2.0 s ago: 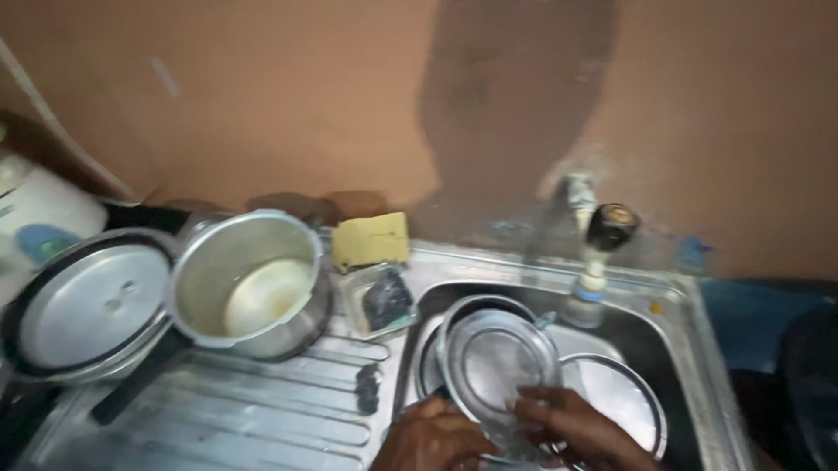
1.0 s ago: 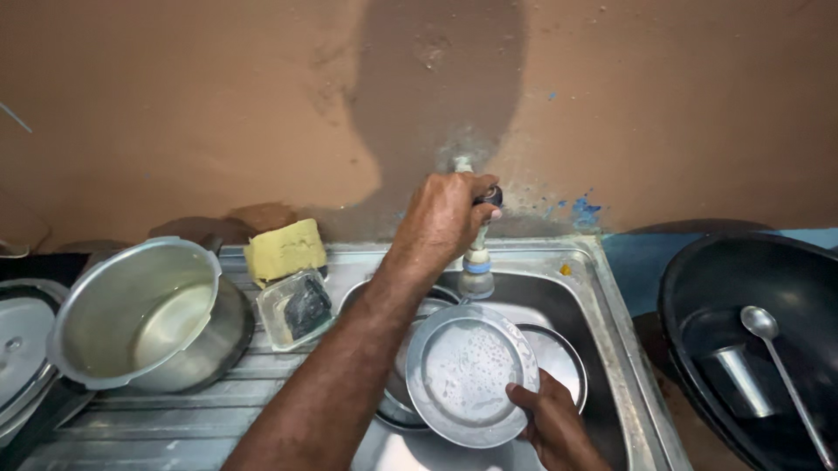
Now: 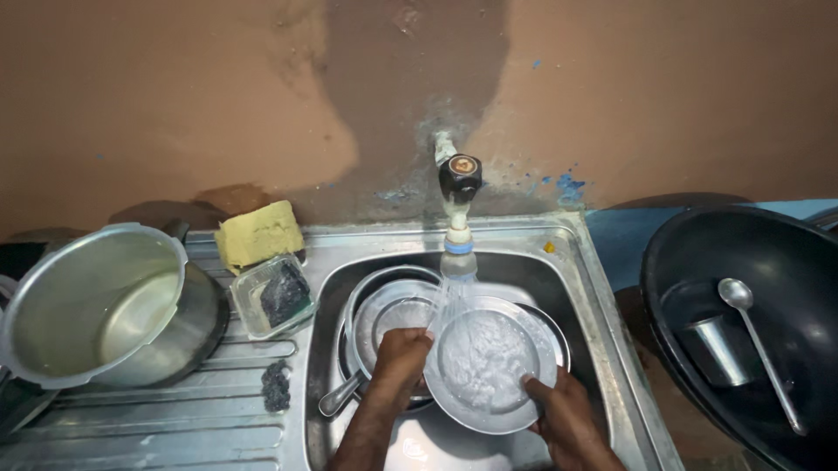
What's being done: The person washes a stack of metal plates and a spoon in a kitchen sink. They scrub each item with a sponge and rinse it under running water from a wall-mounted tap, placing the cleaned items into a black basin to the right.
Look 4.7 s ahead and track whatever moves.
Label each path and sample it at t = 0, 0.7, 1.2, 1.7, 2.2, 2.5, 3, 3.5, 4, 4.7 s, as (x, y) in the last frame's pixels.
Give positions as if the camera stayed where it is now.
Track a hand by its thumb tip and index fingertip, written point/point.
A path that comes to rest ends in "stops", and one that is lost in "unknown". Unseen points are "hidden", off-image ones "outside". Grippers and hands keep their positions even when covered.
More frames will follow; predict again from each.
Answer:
small steel plate: (490, 364) (473, 351) (471, 347) (462, 352) (483, 354) (487, 350) (449, 320) (373, 336) (451, 358) (478, 378)
left hand: (429, 337)/(441, 340) (405, 355)/(420, 344) (430, 323)/(426, 301) (402, 358)/(400, 341) (436, 302)/(464, 316) (434, 313)/(450, 314) (392, 295)/(407, 294) (298, 330)/(319, 321) (394, 325)/(403, 322) (457, 309)/(464, 311)
right hand: (526, 376)/(531, 366) (532, 365)/(531, 351) (519, 383)/(513, 380) (514, 361)/(517, 359) (528, 416)/(524, 402) (520, 429)/(516, 405) (559, 363)/(529, 362) (438, 266)/(432, 279) (501, 350)/(488, 348) (533, 365)/(519, 361)

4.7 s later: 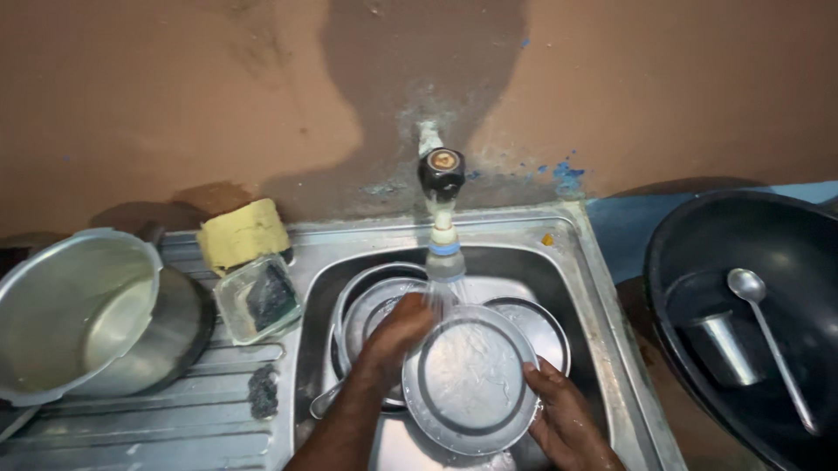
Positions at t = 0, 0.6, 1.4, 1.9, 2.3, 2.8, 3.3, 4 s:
small steel plate: (471, 379) (471, 380) (464, 349) (528, 321) (557, 324) (689, 345) (737, 339) outside
left hand: (448, 308)/(457, 310) (466, 393)/(482, 374) (473, 171)/(451, 157) (473, 331)/(484, 327) (479, 322)/(472, 296) (456, 315)/(465, 289) (559, 314)/(550, 279) (765, 340)/(756, 334)
right hand: (529, 366)/(515, 361) (503, 357)/(486, 355) (510, 353)/(507, 335) (595, 322)/(604, 301) (626, 335)/(622, 301) (678, 355)/(654, 317) (715, 370)/(715, 364) outside

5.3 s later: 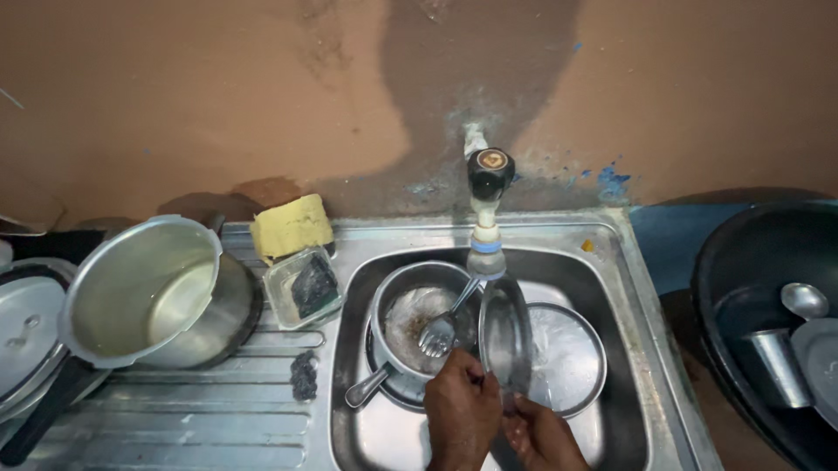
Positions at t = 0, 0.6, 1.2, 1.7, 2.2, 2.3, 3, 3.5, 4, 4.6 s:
small steel plate: (504, 343) (493, 356) (484, 360) (502, 363) (517, 354) (504, 354) (505, 316) (454, 357) (502, 442) (429, 389)
left hand: (490, 378)/(477, 376) (510, 194)/(481, 133) (523, 183)/(498, 146) (429, 336)/(430, 326) (452, 310)/(457, 320) (442, 301)/(469, 320) (458, 292)/(476, 289) (424, 330)/(435, 344) (465, 448)/(478, 432) (372, 390)/(379, 379)
right hand: (514, 387)/(505, 395) (530, 400)/(530, 381) (520, 406)/(521, 383) (538, 413)/(540, 392) (555, 405)/(562, 382) (563, 416)/(560, 383) (577, 296)/(578, 271) (475, 194)/(483, 157) (515, 412)/(501, 437) (492, 369)/(510, 346)

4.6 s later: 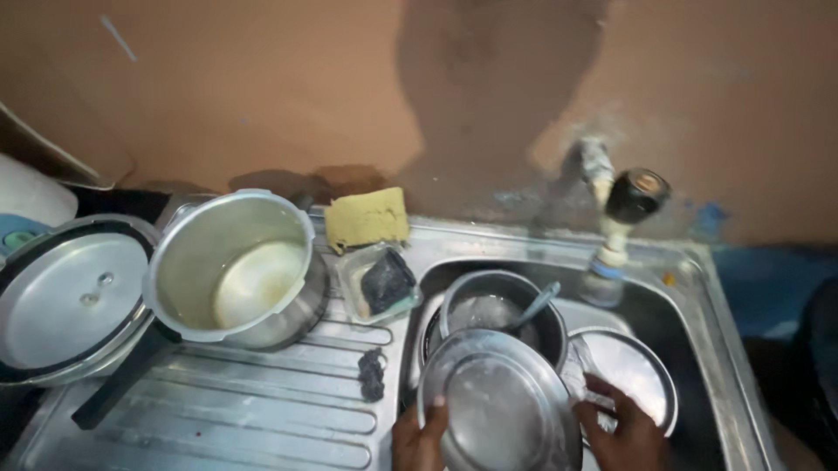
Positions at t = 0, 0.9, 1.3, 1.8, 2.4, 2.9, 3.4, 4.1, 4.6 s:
small steel plate: (498, 406) (421, 399) (436, 397) (448, 396) (447, 393) (445, 390) (474, 374) (511, 376) (519, 374)
dark scouring pad: (388, 281) (369, 288) (381, 292) (378, 287) (401, 256) (388, 250) (432, 372) (457, 351) (478, 335)
clear plastic soap tub: (377, 284) (377, 284) (377, 284) (377, 284) (390, 264) (386, 278) stops
left hand: (441, 398)/(444, 388) (375, 406)/(385, 412) (375, 408)/(387, 413) (386, 399)/(399, 405) (385, 391)/(400, 398) (381, 391)/(396, 394) (390, 360)/(411, 369) (430, 345)/(445, 382) (434, 338)/(450, 375)
right hand: (569, 395)/(587, 373) (376, 288)/(378, 253) (393, 281)/(380, 264) (389, 283)/(381, 280) (403, 268)/(399, 261) (392, 257)/(391, 245) (469, 360)/(453, 346) (491, 367)/(470, 321) (491, 361)/(465, 314)

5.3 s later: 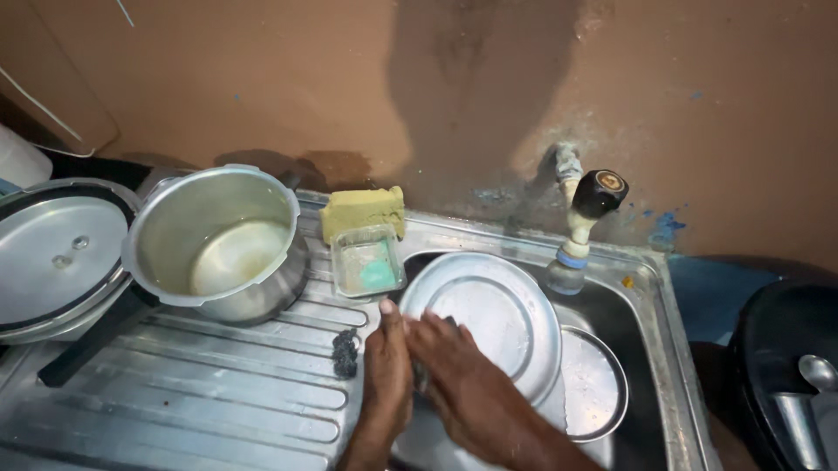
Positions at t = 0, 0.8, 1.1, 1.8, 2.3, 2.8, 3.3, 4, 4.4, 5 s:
small steel plate: (478, 334) (472, 352) (507, 391) (498, 372) (451, 348) (458, 372) (493, 379) (469, 372) (485, 365) (449, 360)
dark scouring pad: (439, 343) (454, 375) (450, 367) (438, 348) (457, 349) (476, 349) (494, 350) (505, 349) (446, 363) (517, 383)
left hand: (393, 306)/(421, 322) (407, 320)/(407, 340) (449, 348)/(442, 368) (400, 325)/(427, 348) (389, 322)/(385, 336) (401, 330)/(397, 355) (434, 333)/(426, 356) (406, 335)/(401, 362) (419, 335)/(416, 360) (390, 325)/(391, 347)
right hand: (435, 395)/(418, 338) (465, 419)/(443, 368) (490, 349)/(482, 302) (431, 385)/(418, 331) (516, 402)/(495, 348) (501, 380)/(487, 348) (501, 367)/(484, 311) (517, 344)/(517, 303) (457, 392)/(451, 342) (541, 403)/(515, 373)

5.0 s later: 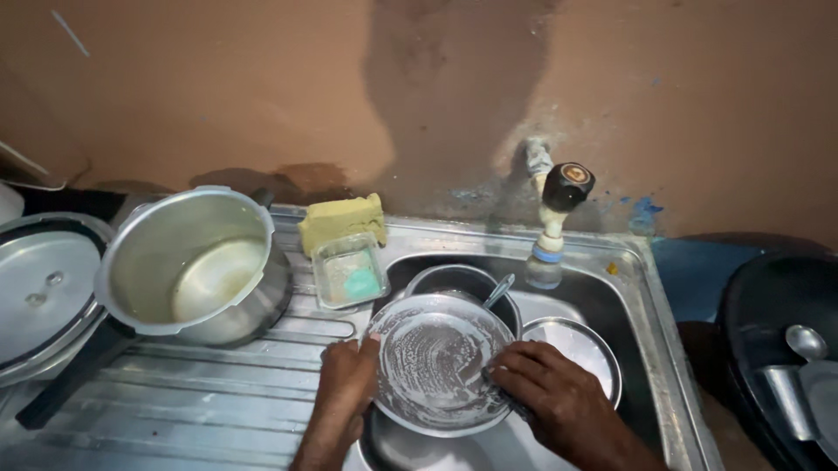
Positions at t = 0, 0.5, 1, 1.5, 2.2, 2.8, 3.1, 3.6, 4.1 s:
small steel plate: (439, 364) (443, 352) (430, 387) (447, 372) (461, 365) (460, 350) (454, 356) (411, 339) (410, 337)
dark scouring pad: (504, 382) (530, 316) hidden hidden hidden hidden (475, 308) (446, 335) (421, 358)
left hand: (376, 334)/(380, 356) (370, 320)/(376, 352) (357, 328)/(387, 365) (352, 316)/(386, 334) (393, 324)/(400, 364) (393, 309)/(405, 356) (386, 306)/(398, 353) (349, 305)/(363, 346) (345, 312)/(363, 342)
right hand: (530, 399)/(500, 372) (513, 316)/(510, 311) (408, 359)/(395, 322) (423, 383)/(401, 336) (446, 365)/(426, 321) (453, 336)/(452, 297) (451, 321)/(448, 286) (459, 392)/(462, 355) (396, 439)/(381, 381)

